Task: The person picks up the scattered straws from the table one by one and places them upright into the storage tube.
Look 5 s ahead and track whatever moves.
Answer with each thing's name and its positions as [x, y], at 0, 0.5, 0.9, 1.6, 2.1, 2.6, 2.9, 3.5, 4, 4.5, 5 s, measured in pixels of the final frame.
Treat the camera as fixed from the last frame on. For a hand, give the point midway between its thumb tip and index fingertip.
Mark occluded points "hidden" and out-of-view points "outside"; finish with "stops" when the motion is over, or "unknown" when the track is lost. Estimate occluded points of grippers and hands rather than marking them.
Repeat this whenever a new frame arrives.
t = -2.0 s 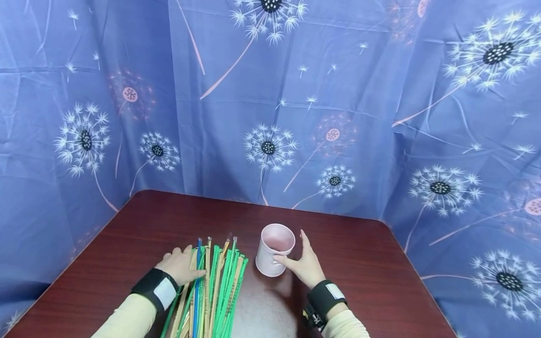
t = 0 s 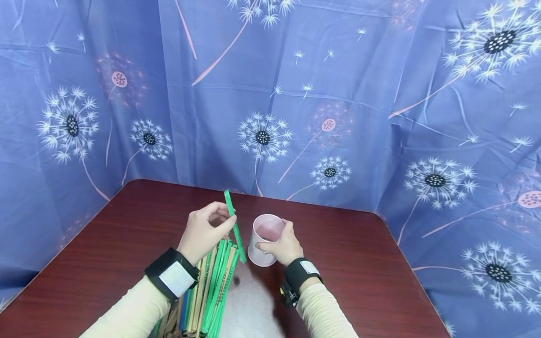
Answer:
green wrapped straw: [236, 227] [241, 212] [246, 213] [254, 225] [258, 231] [262, 235] [265, 237] [265, 238] [261, 235] stops
green wrapped straw: hidden hidden hidden hidden hidden hidden hidden hidden hidden [160, 314] [168, 300]
left hand: [238, 216] [241, 205] [247, 208] [252, 219] [256, 226] [259, 232] [262, 235] [264, 241] [232, 241] [187, 251] [184, 257]

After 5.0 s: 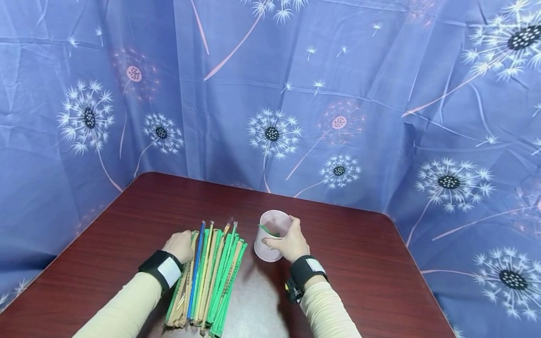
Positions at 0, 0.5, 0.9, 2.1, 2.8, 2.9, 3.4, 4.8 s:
green wrapped straw: [177, 289] [187, 266] [221, 236] [247, 227] [286, 205] [291, 205] [298, 213] [270, 231]
tan wrapped straw: hidden hidden hidden hidden [185, 277] [185, 277] [186, 275] [214, 243]
left hand: [192, 249] [205, 244] [236, 229] [237, 237] [197, 252] unknown
right hand: [280, 227] [283, 226] [285, 215] [270, 216] [303, 203] [308, 202] [311, 207] [271, 231]

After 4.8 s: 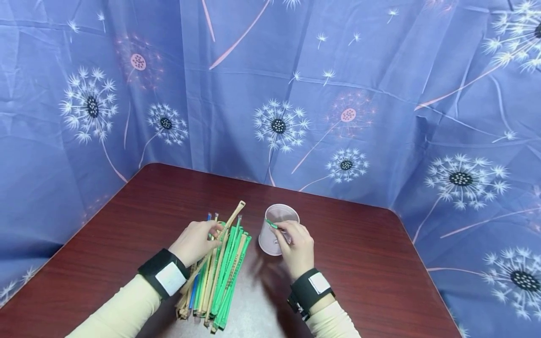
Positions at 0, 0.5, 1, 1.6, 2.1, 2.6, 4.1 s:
tan wrapped straw: [219, 238] [238, 225] [253, 226] [267, 216] hidden hidden [284, 226]
tan wrapped straw: hidden hidden hidden hidden hidden [191, 268] [230, 229]
left hand: [224, 236] [241, 231] [255, 230] [230, 228] [207, 240] [202, 245] [239, 226]
right hand: [277, 227] [272, 223] [265, 223] [284, 215] unknown

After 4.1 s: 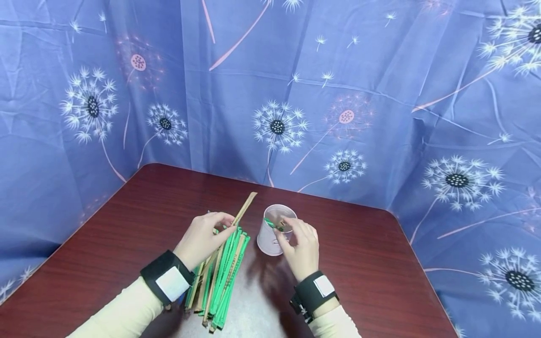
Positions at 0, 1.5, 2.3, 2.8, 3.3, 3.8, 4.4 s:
tan wrapped straw: [229, 228] [270, 218] [305, 218] [298, 226] [284, 227] [282, 229] [283, 222]
blue wrapped straw: [202, 272] [202, 272] [202, 272] [195, 254] [195, 253] [212, 238] [245, 220]
left hand: [238, 226] [243, 232] [204, 260] [203, 258] [209, 249] [223, 241] [245, 232]
right hand: [281, 225] [286, 221] [317, 217] [307, 225] [290, 229] [285, 231] [286, 217]

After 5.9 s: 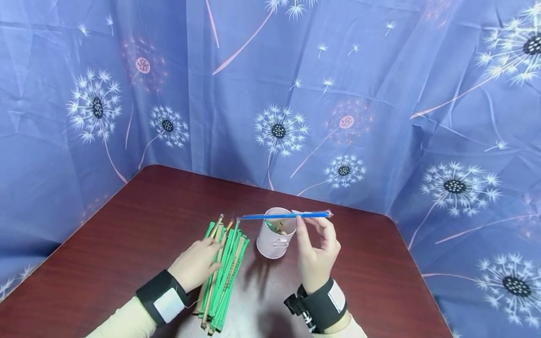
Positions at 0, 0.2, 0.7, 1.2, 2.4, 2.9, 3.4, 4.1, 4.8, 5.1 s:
blue wrapped straw: [286, 216] [298, 212] [305, 220] [295, 227] [287, 231] stops
green wrapped straw: [205, 240] [205, 240] [205, 245] [205, 251] [208, 250] [232, 229] [258, 239] [270, 240] [313, 219] [307, 226]
left hand: [225, 256] [210, 263] [201, 266] [200, 269] [200, 260] [224, 245] [241, 245] [241, 243] [204, 256] [199, 259]
right hand: [306, 217] [313, 215] [318, 218] [302, 228] [291, 236] [297, 231] [287, 232] [290, 236] [333, 223] [325, 226]

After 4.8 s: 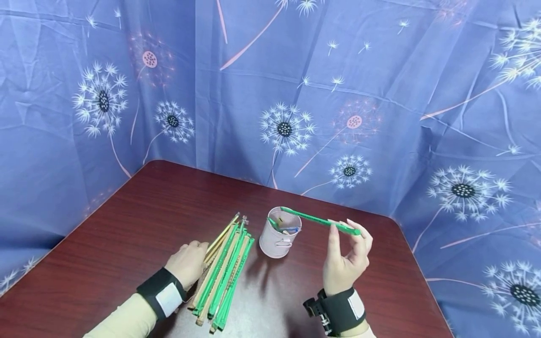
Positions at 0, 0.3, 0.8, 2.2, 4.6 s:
green wrapped straw: [320, 221] [312, 227] [304, 229] [293, 234] [293, 234]
yellow wrapped straw: [216, 245] [213, 247] [209, 248] [266, 222] hidden
left hand: [207, 254] [202, 256] [201, 260] [246, 245] [203, 267]
right hand: [340, 225] [331, 228] [312, 230] [301, 228] unknown

